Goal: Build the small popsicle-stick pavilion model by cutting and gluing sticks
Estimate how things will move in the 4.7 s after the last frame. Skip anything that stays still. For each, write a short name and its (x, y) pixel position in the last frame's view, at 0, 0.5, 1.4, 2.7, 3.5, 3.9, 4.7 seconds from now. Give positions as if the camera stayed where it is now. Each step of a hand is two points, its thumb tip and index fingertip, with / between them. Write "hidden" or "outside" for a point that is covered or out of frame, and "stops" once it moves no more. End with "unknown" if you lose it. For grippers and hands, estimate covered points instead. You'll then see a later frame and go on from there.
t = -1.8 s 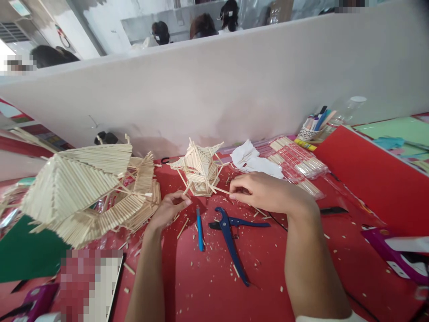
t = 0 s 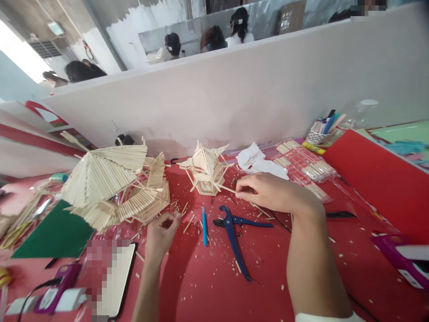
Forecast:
left hand: (180, 215)/(175, 229) (180, 213)/(182, 214) (201, 192)/(196, 189) (190, 210)/(185, 206) (178, 220)/(174, 232) (183, 213)/(174, 215) (180, 215)/(183, 212)

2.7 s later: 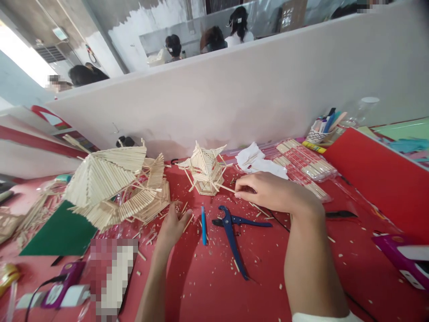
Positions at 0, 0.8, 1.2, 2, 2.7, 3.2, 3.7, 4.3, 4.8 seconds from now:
left hand: (190, 210)/(184, 206) (177, 220)/(173, 232) (182, 213)/(173, 214) (179, 214)/(182, 212) (170, 211)/(163, 226) (173, 215)/(169, 221) (170, 210)/(177, 207) (175, 210)/(177, 203) (175, 210)/(169, 214)

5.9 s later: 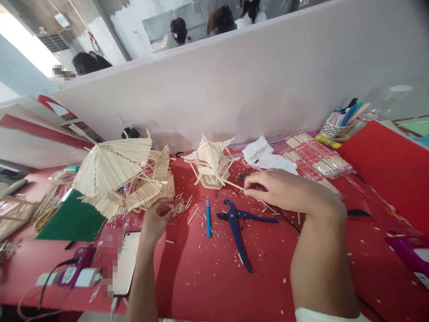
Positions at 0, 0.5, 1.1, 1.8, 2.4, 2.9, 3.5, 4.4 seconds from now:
thin wooden stick: (239, 187) (238, 187) (240, 186) (240, 186) (243, 185) (228, 194) (229, 192) (233, 190)
left hand: (176, 209)/(172, 202) (169, 206)/(172, 201) (171, 205)/(173, 201) (185, 195)/(184, 186) (174, 214)/(174, 213) (167, 217)/(167, 207) (174, 212)/(173, 204) (182, 208)/(177, 200)
right hand: (246, 190)/(248, 198) (245, 190)/(248, 198) (247, 190)/(250, 197) (247, 190)/(249, 197) (251, 190)/(252, 196) (238, 197)/(244, 205) (239, 195)/(244, 203) (241, 193)/(247, 202)

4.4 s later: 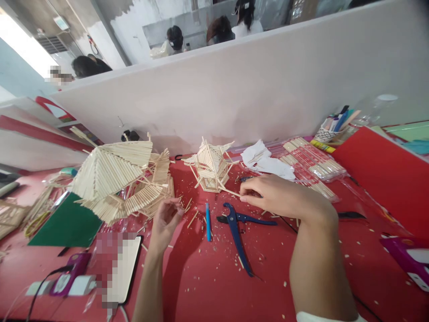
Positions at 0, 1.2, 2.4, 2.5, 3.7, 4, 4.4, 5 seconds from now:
thin wooden stick: (234, 193) (222, 199) (210, 185) stops
left hand: (182, 212)/(177, 203) (205, 209)/(204, 216) (210, 183)/(208, 187) (209, 183)/(208, 187) (212, 183)/(213, 184) stops
right hand: (242, 196)/(248, 205) (234, 205)/(239, 208) (234, 185)/(234, 188) (233, 185)/(233, 188) (234, 186)/(236, 190) (233, 185)/(234, 190) (234, 187)/(234, 191) (240, 198)/(241, 203)

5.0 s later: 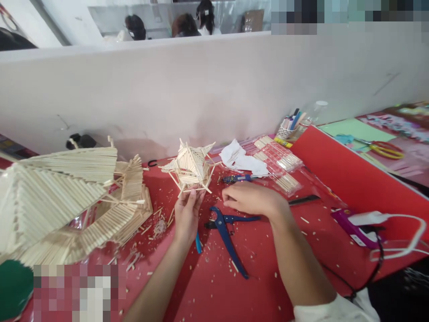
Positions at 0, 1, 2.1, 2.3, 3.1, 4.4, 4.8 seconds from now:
light blue pen: (198, 240) (222, 234) (221, 181) (219, 183) (230, 173) (213, 187) (213, 189)
right hand: (227, 202)/(229, 207) (216, 239)/(213, 235) (219, 183)/(218, 188) (215, 187)/(215, 190) (217, 171)/(225, 175) (207, 190)/(204, 192) (208, 192)/(204, 195)

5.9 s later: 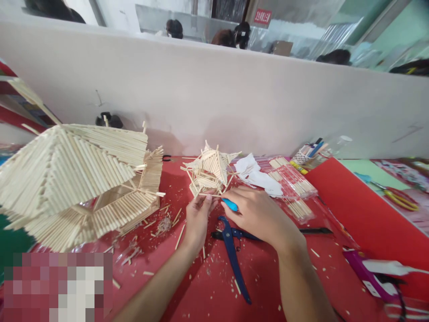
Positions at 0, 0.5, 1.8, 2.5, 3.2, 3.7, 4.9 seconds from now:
thin wooden stick: (210, 195) (210, 195) (201, 225) (205, 228) (219, 243) (212, 240) (222, 244)
light blue pen: (230, 204) (252, 201) (238, 203) (237, 203) (246, 230) (253, 235) (240, 248)
left hand: (212, 195)/(213, 196) (212, 195)/(212, 195) (199, 226)/(197, 223) (205, 230)/(201, 228) (221, 244)/(219, 241) (215, 240)/(212, 236) (227, 249)/(225, 247)
right hand: (227, 204)/(223, 206) (243, 202)/(236, 200) (246, 216)/(232, 207) (243, 214)/(231, 206) (228, 248)/(237, 240) (271, 237)/(244, 231) (235, 255)/(232, 243)

